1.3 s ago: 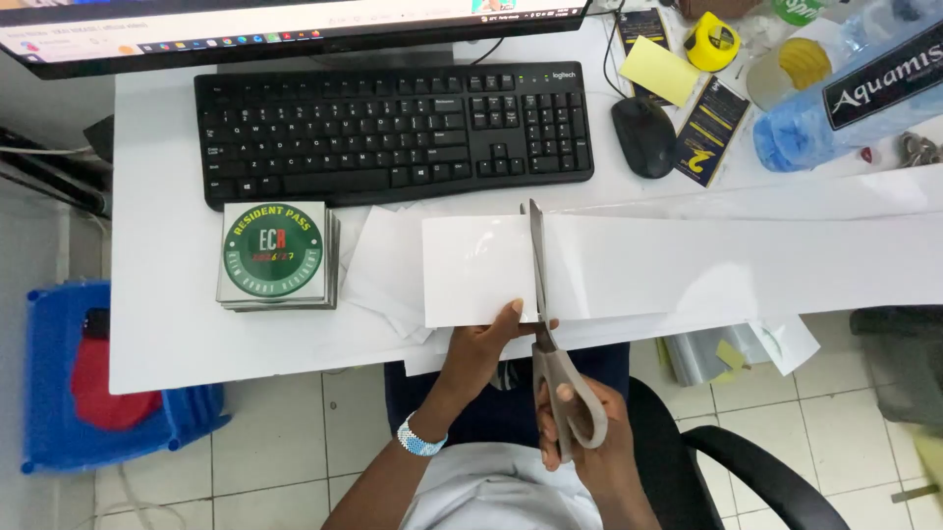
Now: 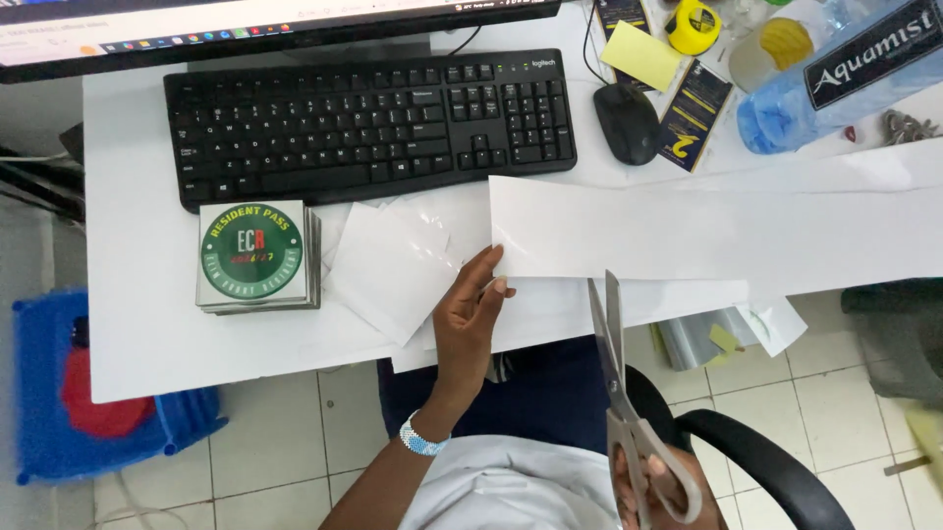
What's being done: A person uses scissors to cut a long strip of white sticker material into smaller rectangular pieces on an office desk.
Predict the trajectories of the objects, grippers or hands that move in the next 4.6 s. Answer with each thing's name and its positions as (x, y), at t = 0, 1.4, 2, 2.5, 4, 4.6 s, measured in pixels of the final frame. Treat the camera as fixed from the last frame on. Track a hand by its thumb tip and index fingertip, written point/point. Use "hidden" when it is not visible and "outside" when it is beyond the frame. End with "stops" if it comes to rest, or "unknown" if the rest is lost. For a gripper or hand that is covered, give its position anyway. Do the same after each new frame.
grey-handled scissors: (622, 412) (600, 368) (565, 389) (542, 387) stops
long white sticker strip: (715, 233) (721, 233) (688, 251) (676, 248) (669, 244) (670, 243)
left hand: (503, 283)/(500, 249) (502, 284)/(498, 249) (526, 285)/(524, 312) (504, 279)/(508, 271) (498, 278)/(510, 281) (500, 283)/(514, 321)
right hand: (652, 452)/(619, 467) (617, 403)/(589, 421) (586, 434)/(565, 445) (551, 434)/(535, 441) (536, 437)/(525, 445) (539, 444)/(534, 445)

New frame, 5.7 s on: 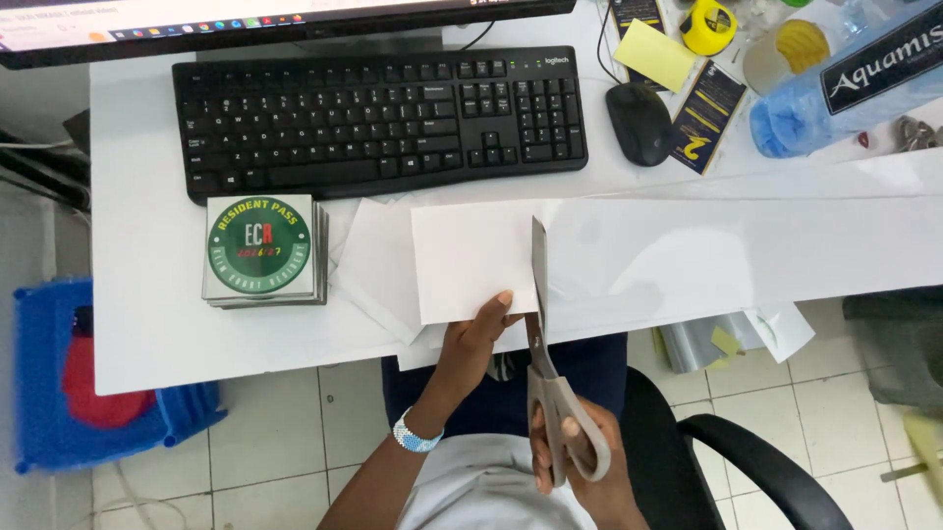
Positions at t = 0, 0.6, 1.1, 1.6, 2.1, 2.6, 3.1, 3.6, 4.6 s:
grey-handled scissors: (542, 364) (540, 361) (539, 362) (545, 348) (542, 343) (563, 344) (619, 415) (603, 369) (603, 365)
long white sticker strip: (678, 256) (675, 255) (675, 253) (682, 255) (684, 255) (726, 240) (736, 236) stops
white rectangular sticker piece: hidden hidden hidden hidden (472, 262) (398, 272) stops
left hand: (508, 297)/(523, 284) (505, 295)/(481, 334) (506, 296)/(530, 284) (507, 299)/(490, 329) (507, 296)/(539, 291) (480, 281)/(514, 249) (520, 287)/(512, 249) stops
right hand: (561, 413)/(533, 428) (546, 413)/(532, 422) (543, 415)/(532, 422) (559, 396)/(540, 411) (551, 392)/(540, 405) (577, 397)/(560, 405) (649, 467)/(618, 471) (621, 410)/(594, 425) (620, 409)/(593, 423)

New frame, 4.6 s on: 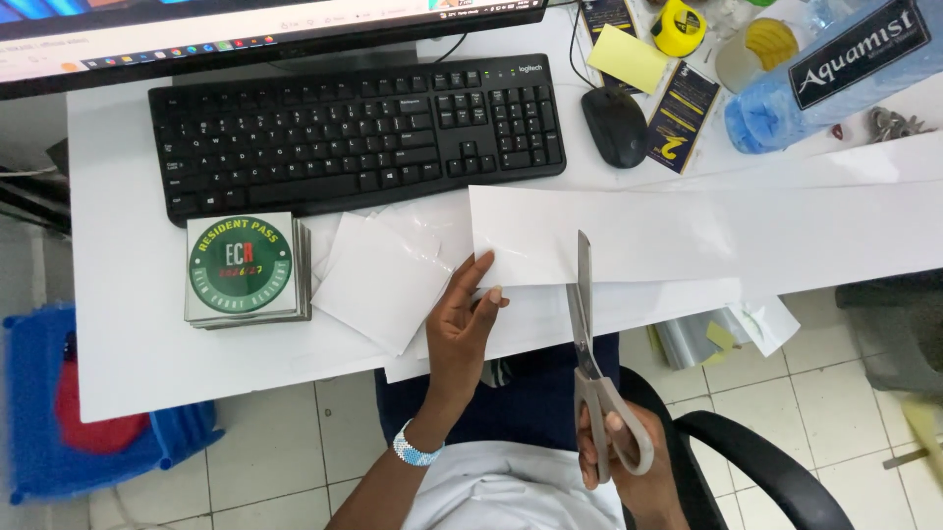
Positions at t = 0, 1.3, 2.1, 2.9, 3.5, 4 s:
grey-handled scissors: (589, 368) (544, 394) (540, 394) (538, 396) stops
long white sticker strip: (707, 234) (680, 249) (671, 249) (672, 249) (660, 251) (657, 250)
left hand: (498, 295)/(490, 255) (514, 291)/(518, 311) (510, 289)/(519, 330) (509, 291)/(512, 298) (496, 292)/(475, 324) (493, 293)/(461, 327)
right hand: (607, 411)/(582, 426) (556, 443)/(536, 447) (550, 443)/(532, 451) (544, 451)/(534, 449) (536, 453)/(533, 459) (549, 455)/(537, 458)

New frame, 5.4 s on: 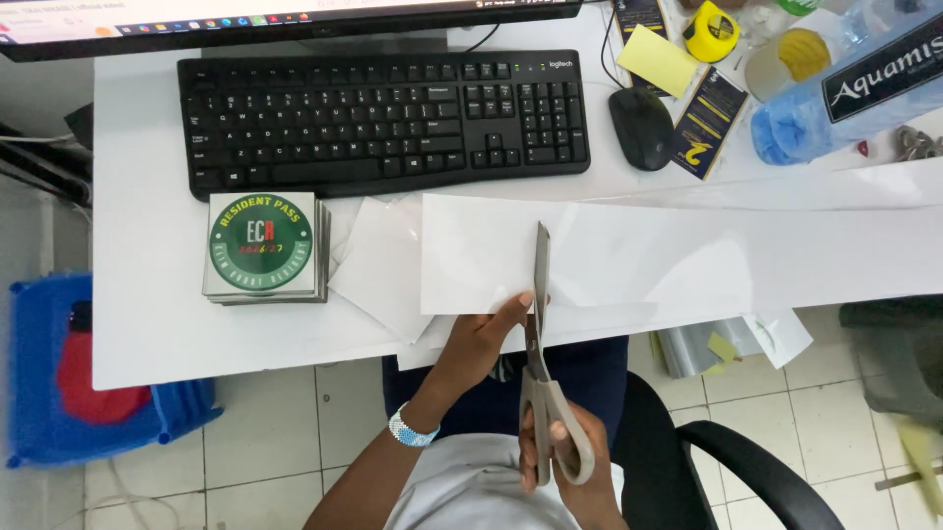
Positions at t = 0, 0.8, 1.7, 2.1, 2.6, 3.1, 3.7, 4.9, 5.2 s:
grey-handled scissors: (538, 368) (535, 360) (534, 363) (535, 362) (533, 361) (537, 342) (593, 377) (617, 378) (615, 377)
long white sticker strip: (682, 258) (678, 258) (679, 258) (680, 257) (685, 257) (741, 259) (740, 253) stops
white rectangular sticker piece: hidden hidden hidden hidden hidden (475, 258) (427, 262) stops
left hand: (528, 297)/(522, 347) (525, 297)/(547, 300) (525, 297)/(548, 301) (522, 297)/(547, 301) (521, 296)/(549, 301) (523, 297)/(550, 305) (528, 295)/(541, 268) (526, 289)/(533, 258) (527, 289)/(533, 258)
right hand: (550, 416)/(523, 427) (537, 409)/(521, 414) (534, 412)/(523, 419) (534, 411)/(526, 416) (532, 409)/(526, 418) (539, 386)/(528, 398) (620, 442)/(584, 441) (640, 420)/(603, 433) (635, 418)/(600, 431)

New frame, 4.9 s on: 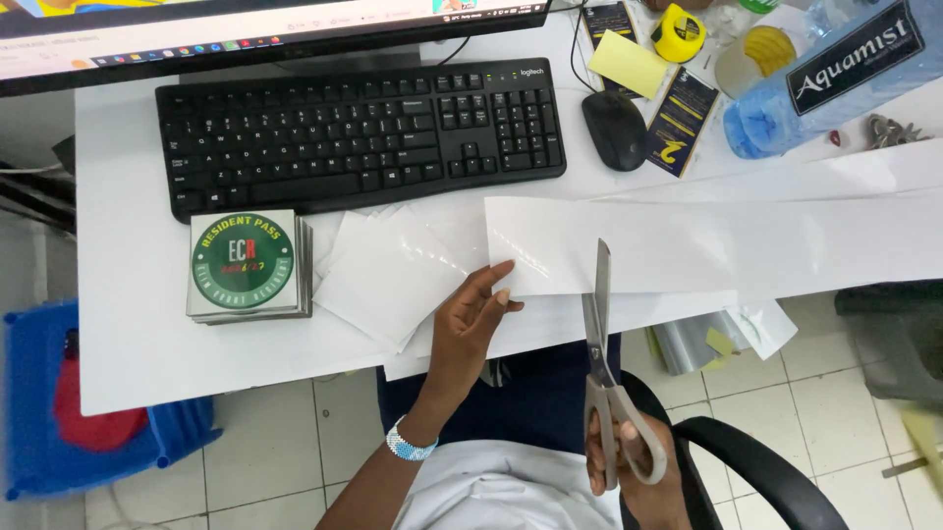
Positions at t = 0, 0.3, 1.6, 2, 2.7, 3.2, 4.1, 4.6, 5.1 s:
grey-handled scissors: (601, 377) (601, 376) (598, 373) (593, 376) (555, 392) (539, 385) stops
long white sticker strip: (713, 246) (712, 245) (712, 244) (710, 247) (677, 255) (647, 239) stops
left hand: (504, 294)/(511, 263) (505, 294)/(511, 263) (505, 293)/(510, 262) (505, 294)/(481, 250) (521, 292)/(530, 322) (501, 285)/(511, 312) (518, 292)/(524, 321) stops
right hand: (625, 417)/(591, 433) (621, 415)/(589, 430) (621, 414)/(588, 427) (618, 418)/(584, 430) (568, 444)/(547, 448) (555, 430)/(535, 444) (554, 443)/(537, 446) stops

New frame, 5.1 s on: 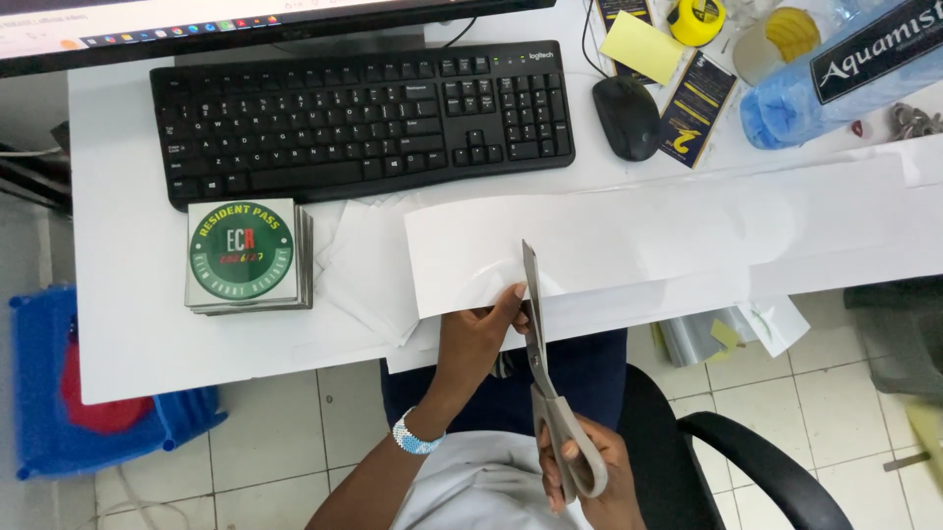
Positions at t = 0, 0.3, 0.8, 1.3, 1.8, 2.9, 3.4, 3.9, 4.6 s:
grey-handled scissors: (542, 384) (544, 385) (543, 387) (536, 391) (534, 374) (531, 353) stops
left hand: (525, 289)/(528, 315) (524, 291)/(528, 309) (525, 290)/(528, 316) (512, 292)/(536, 305) (514, 296)/(524, 295) (509, 299)/(539, 304) stops
right hand: (553, 441)/(543, 443) (551, 444)/(541, 442) (554, 444)/(543, 442) (559, 452)/(540, 450) (552, 428)/(528, 432) (544, 401)/(524, 412) (541, 403)/(529, 411) (542, 404)/(533, 413) (547, 408)/(538, 414)

